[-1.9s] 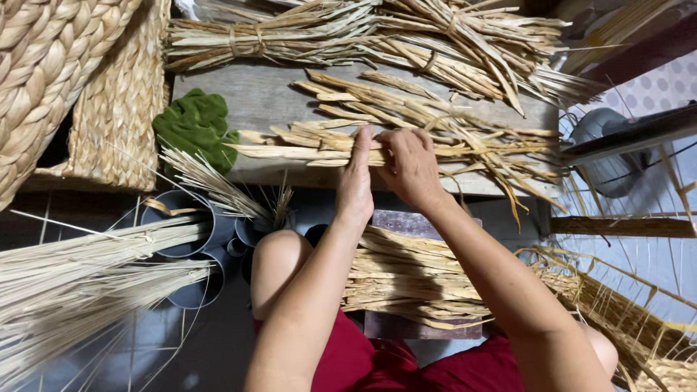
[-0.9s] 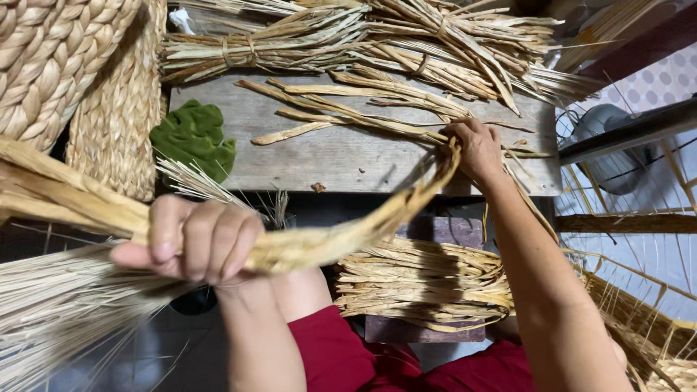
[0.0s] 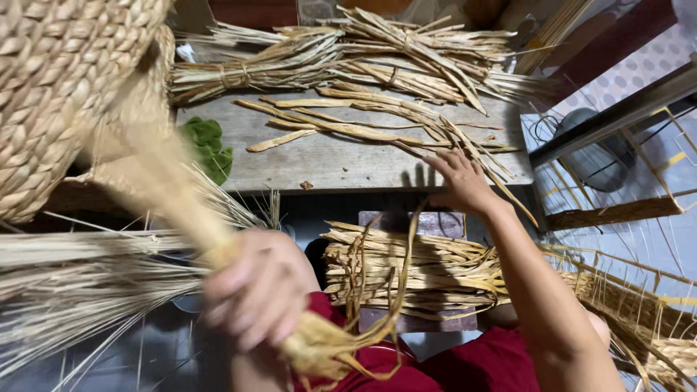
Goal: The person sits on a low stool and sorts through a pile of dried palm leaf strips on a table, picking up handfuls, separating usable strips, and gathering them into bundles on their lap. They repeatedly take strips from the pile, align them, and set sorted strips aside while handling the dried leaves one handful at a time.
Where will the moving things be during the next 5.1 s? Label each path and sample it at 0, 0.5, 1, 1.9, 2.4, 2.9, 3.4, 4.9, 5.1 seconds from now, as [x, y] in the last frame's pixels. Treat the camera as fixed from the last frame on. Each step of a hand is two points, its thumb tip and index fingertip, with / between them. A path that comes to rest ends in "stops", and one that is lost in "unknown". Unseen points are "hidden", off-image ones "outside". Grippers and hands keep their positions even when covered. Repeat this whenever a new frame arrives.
thick bunch of dried leaf strips: [245, 278] [458, 339] [468, 353] [463, 327] [462, 321] [451, 321] [455, 330] [456, 330] [459, 337]
left hand: [235, 284]/[253, 279] outside/[503, 368] outside/[516, 385] [527, 362]/[533, 329] [498, 313]/[520, 289] [491, 332]/[509, 296] [490, 357]/[494, 352] [502, 373]/[498, 368] [506, 379]/[505, 365]
right hand: [435, 204]/[426, 159] [695, 276]/[599, 181] [662, 365]/[577, 275] [683, 342]/[662, 304] [500, 365]/[521, 344] [482, 362]/[495, 352] [528, 319]/[547, 317] [609, 335]/[609, 298] [602, 353]/[585, 306]

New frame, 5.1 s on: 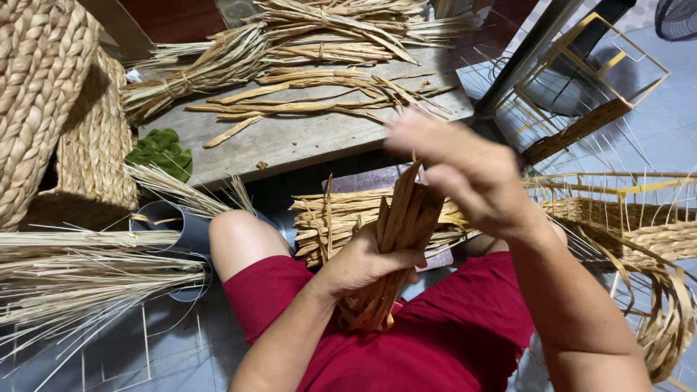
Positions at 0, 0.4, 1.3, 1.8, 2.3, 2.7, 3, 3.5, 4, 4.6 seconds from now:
thick bunch of dried leaf strips: [394, 245] [382, 246] [409, 192] [388, 214] [384, 212] [380, 210] [380, 210] hidden hidden hidden
thin bunch of dried leaf strips: [318, 96] [318, 96] [318, 96] [318, 96] [318, 96] [318, 96] [318, 96] [318, 96] [245, 91] [202, 80]
left hand: [418, 256]/[421, 249] [416, 246]/[418, 235] [306, 205]/[313, 195] [333, 247]/[342, 244] [366, 267]/[359, 202] [355, 230]/[354, 199] [351, 222]/[349, 197] [355, 228]/[346, 189] [293, 125]/[301, 130] [272, 115]/[279, 114]
right hand: [426, 180]/[404, 146] [424, 195]/[389, 153] [483, 196]/[475, 164] [425, 224]/[425, 206] [421, 223]/[424, 206] [411, 217]/[411, 191] [382, 206]/[382, 186] [318, 106]/[305, 76] [317, 124]/[312, 117] [321, 92]/[320, 63]

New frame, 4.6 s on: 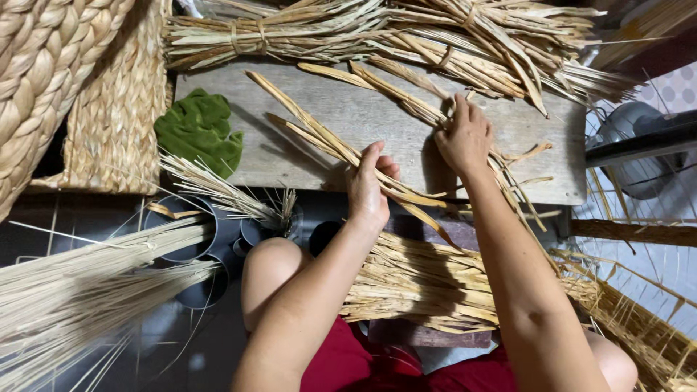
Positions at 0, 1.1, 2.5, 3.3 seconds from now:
thin bunch of dried leaf strips: [365, 166] [481, 374] outside outside
left hand: [373, 147]/[381, 145] [474, 347]/[483, 296] outside outside
right hand: [438, 130]/[453, 94] [496, 343]/[488, 347] outside outside

